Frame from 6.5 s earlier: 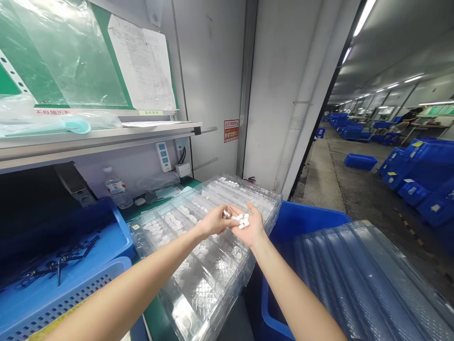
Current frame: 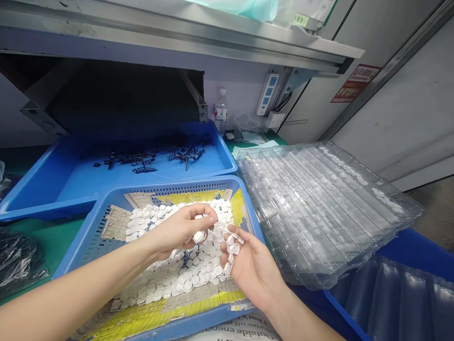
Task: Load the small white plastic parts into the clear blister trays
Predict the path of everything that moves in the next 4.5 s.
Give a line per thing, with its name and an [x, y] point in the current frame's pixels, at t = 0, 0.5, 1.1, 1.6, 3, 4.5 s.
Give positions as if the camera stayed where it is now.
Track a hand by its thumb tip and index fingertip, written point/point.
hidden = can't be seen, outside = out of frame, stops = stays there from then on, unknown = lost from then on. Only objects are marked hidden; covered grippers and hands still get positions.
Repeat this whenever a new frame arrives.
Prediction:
handful of small white plastic parts: [230, 246] [204, 242] [204, 256] [210, 246] [219, 236] [338, 204]
left hand: [222, 217]/[213, 224] [220, 218]/[218, 232] [222, 216]/[226, 250] [225, 218]/[227, 241] [223, 219]/[232, 214] [370, 200]/[360, 197]
right hand: [236, 228]/[232, 227] [221, 242]/[215, 226] [211, 257]/[204, 243] [226, 245]/[222, 236] [227, 223]/[227, 230] [334, 179]/[331, 189]

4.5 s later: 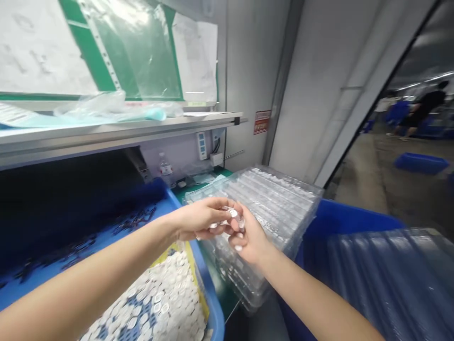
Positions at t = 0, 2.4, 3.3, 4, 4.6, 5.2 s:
handful of small white plastic parts: hidden hidden [178, 306] [157, 325] [176, 309] [192, 299]

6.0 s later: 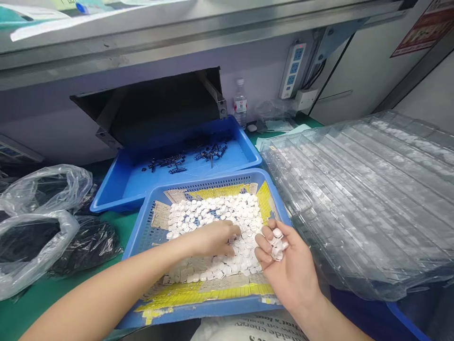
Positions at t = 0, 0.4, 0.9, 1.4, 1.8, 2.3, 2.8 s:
handful of small white plastic parts: [277, 245] [272, 243] [271, 245] [269, 245] [269, 244] [261, 246] [272, 254]
left hand: [234, 246]/[239, 236] [230, 245]/[235, 243] [226, 240]/[228, 247] [229, 238]/[233, 237] [232, 225]/[230, 233] [241, 214]/[249, 212] [222, 237]/[226, 240]
right hand: [274, 219]/[274, 226] [273, 221]/[272, 220] [271, 223]/[272, 225] [269, 224]/[269, 224] [269, 224]/[270, 223] [260, 224]/[258, 223] [273, 219]/[277, 240]

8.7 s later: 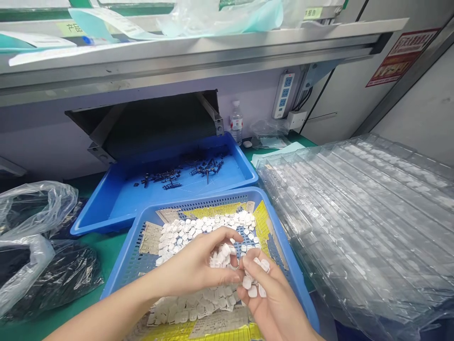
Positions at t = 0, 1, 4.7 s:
left hand: [240, 276]/[243, 245] [233, 278]/[246, 245] [228, 281]/[242, 284]
right hand: [246, 255]/[246, 259] [251, 252]/[247, 256] [344, 230]/[319, 216]

